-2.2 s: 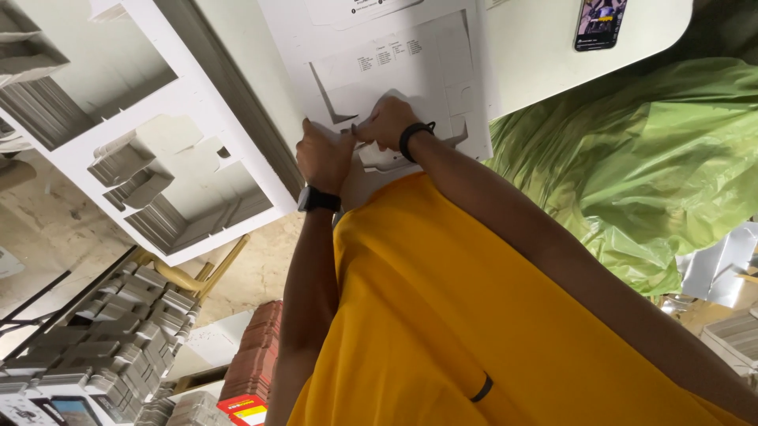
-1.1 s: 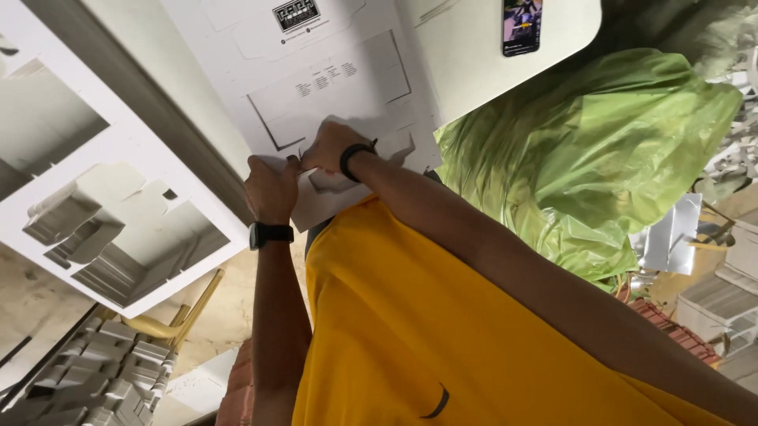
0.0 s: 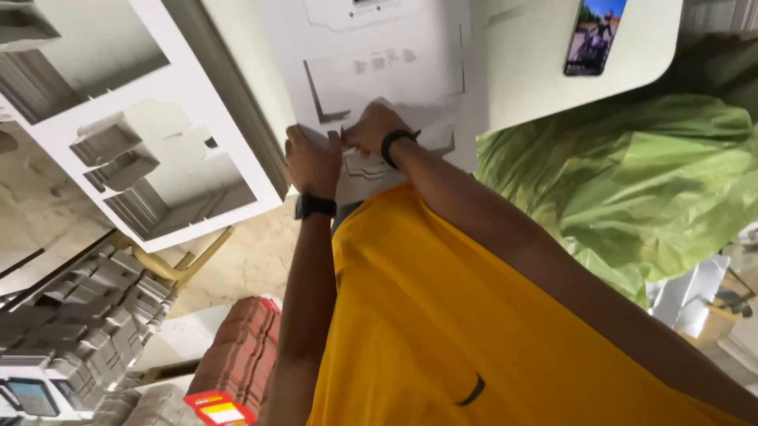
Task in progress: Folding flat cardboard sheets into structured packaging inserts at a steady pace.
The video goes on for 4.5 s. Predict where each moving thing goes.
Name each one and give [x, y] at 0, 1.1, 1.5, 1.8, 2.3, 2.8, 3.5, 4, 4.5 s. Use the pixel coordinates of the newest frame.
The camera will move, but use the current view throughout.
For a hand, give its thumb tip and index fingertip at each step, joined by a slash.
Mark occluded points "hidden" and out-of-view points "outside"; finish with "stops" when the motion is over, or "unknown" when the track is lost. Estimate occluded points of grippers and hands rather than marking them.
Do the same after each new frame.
white die-cut cardboard sheets: [377, 77] [374, 53] [368, 46] [375, 51] [381, 57] [379, 61] stops
left hand: [333, 136]/[303, 130] [331, 136]/[304, 132] [330, 137]/[301, 134] [334, 135]/[305, 130] [340, 134]/[315, 130] [340, 136]/[318, 134] [346, 144]/[317, 132] [342, 137]/[294, 121] [336, 112]/[314, 108]
right hand: [338, 143]/[357, 149] [351, 135]/[365, 146] [351, 133]/[362, 145] [350, 140]/[363, 149] [338, 107]/[347, 136] [333, 99]/[348, 131] [334, 132]/[352, 147] [353, 126]/[363, 140] [342, 114]/[356, 132]

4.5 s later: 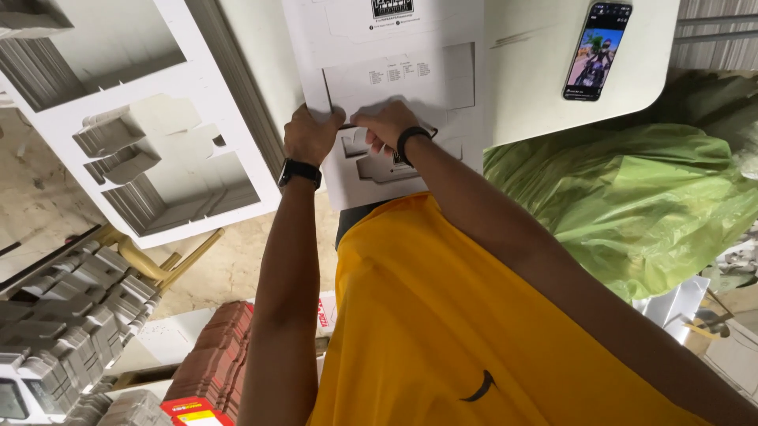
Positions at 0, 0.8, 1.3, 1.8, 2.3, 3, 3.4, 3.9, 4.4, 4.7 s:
white die-cut cardboard sheets: [393, 76] [389, 75] [393, 76] [389, 78] [378, 78] [383, 74] [383, 64] [376, 49] stops
left hand: [343, 119]/[321, 114] [339, 138]/[317, 132] [345, 143]/[326, 139] [344, 120]/[319, 127] [336, 130]/[310, 127] [351, 165]/[308, 127] [391, 120]/[332, 60] [449, 82]/[371, 17] [449, 82]/[371, 16] [457, 75]/[369, 19]
right hand: [351, 121]/[363, 140] [351, 152]/[374, 167] [353, 144]/[376, 144] [344, 148]/[368, 162] [357, 155]/[367, 151] [466, 138]/[483, 137] [445, 133]/[456, 144] [440, 129]/[448, 138] [444, 130]/[454, 142] [445, 129]/[456, 147]

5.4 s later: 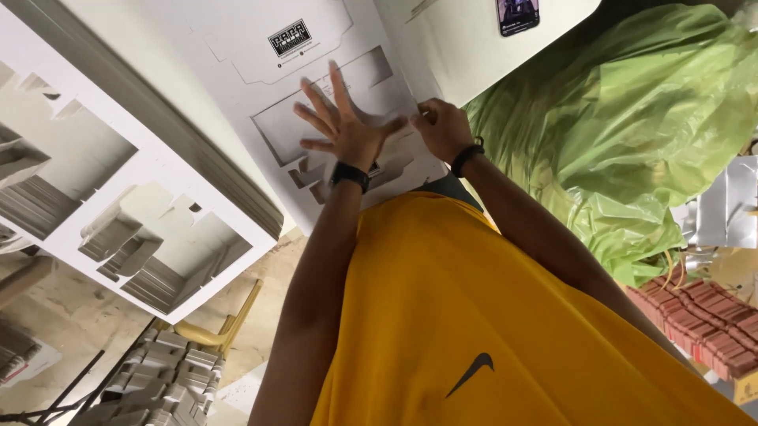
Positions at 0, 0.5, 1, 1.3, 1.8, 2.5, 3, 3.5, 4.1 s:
white die-cut cardboard sheets: [310, 83] [314, 94] [316, 91] [320, 92] [325, 90] [310, 84] [310, 92] [316, 88] [317, 87]
left hand: [414, 115]/[324, 67] [411, 127]/[334, 76] [402, 156]/[363, 85] [409, 153]/[352, 82] [413, 153]/[354, 77] [390, 103]/[300, 77] [409, 134]/[335, 78] [394, 130]/[336, 73] [388, 130]/[341, 72]
right hand: [415, 114]/[417, 118] [406, 130]/[417, 127] [402, 143]/[408, 148] [402, 140]/[409, 144] [407, 139]/[419, 144] [393, 108]/[418, 115] [385, 113]/[413, 123] [390, 115]/[422, 121] [386, 128]/[423, 127]

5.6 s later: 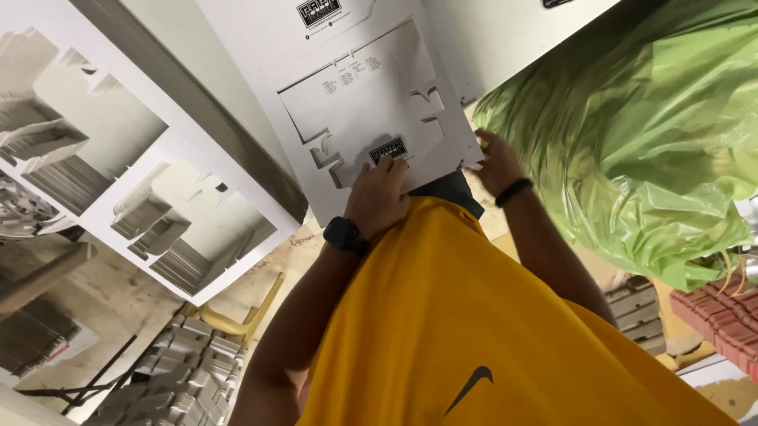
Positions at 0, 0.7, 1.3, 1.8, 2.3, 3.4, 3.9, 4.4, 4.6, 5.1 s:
white die-cut cardboard sheets: [343, 69] [334, 46] [328, 65] [351, 42] outside outside [439, 44] [337, 40] [341, 37] [341, 53]
bunch of white printed box blanks: [365, 112] [388, 115] outside outside outside outside outside outside outside hidden
left hand: [400, 196]/[405, 172] [378, 151]/[379, 124] [393, 189]/[399, 167] [413, 185]/[412, 159] [621, 19]/outside [641, 414]/[509, 203] [347, 93]/[305, 30] [249, 62]/[271, 67] [312, 166]/[301, 160] [359, 204]/[305, 166]
right hand: [475, 121]/[469, 126] [444, 134]/[455, 127] outside outside outside/[600, 10] [519, 47]/outside [540, 42]/[510, 27] [447, 44]/[452, 42] [447, 53]/[455, 47] [445, 139]/[473, 93]

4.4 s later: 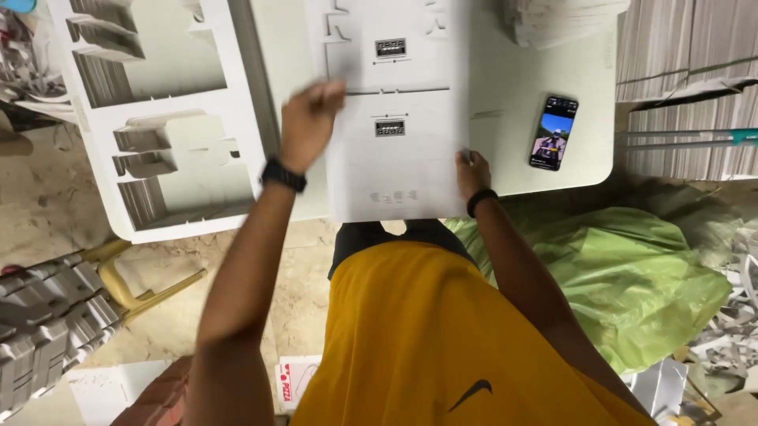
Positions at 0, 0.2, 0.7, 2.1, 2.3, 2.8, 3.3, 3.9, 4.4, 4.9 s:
white die-cut cardboard sheets: [391, 101] [393, 100] [389, 110] [392, 112] [390, 111] [391, 118] [392, 123] [385, 114] [385, 103] [385, 104]
left hand: [334, 75]/[342, 88] [323, 173]/[314, 165] [340, 224]/[313, 172] [327, 81]/[320, 85] [329, 81]/[322, 87] [328, 170]/[320, 166] [331, 178]/[318, 173] [329, 169]/[316, 164] [325, 165]/[316, 165] [329, 179]/[320, 185]
right hand: [460, 148]/[463, 150] [457, 154]/[464, 154] [431, 209]/[465, 187] [441, 223]/[455, 202] [441, 223]/[456, 202] [455, 223]/[461, 202] [346, 193]/[355, 202] [316, 174]/[341, 195] [322, 168]/[338, 187] [328, 178]/[341, 189]

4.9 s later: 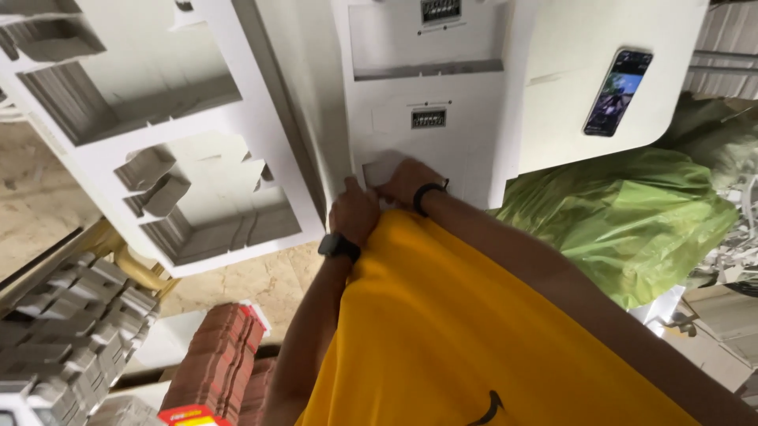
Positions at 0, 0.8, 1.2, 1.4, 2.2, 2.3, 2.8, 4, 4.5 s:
white die-cut cardboard sheets: [429, 97] [436, 127] [437, 146] [439, 151] [435, 134] [436, 136] [428, 112] [436, 91] [435, 90]
left hand: [370, 188]/[360, 193] [376, 232]/[379, 211] [367, 235]/[389, 224] [370, 233]/[393, 226] [377, 209]/[349, 207] [377, 202]/[354, 199] [375, 215]/[363, 216] [489, 217]/[510, 151] [478, 203]/[497, 143]
right hand: [376, 196]/[389, 204] [382, 205]/[398, 215] [417, 213]/[437, 218] [418, 217]/[437, 220] [448, 181]/[450, 187] [485, 170]/[486, 181] [491, 194]/[489, 199] [504, 199]/[481, 197] [507, 199]/[484, 205]

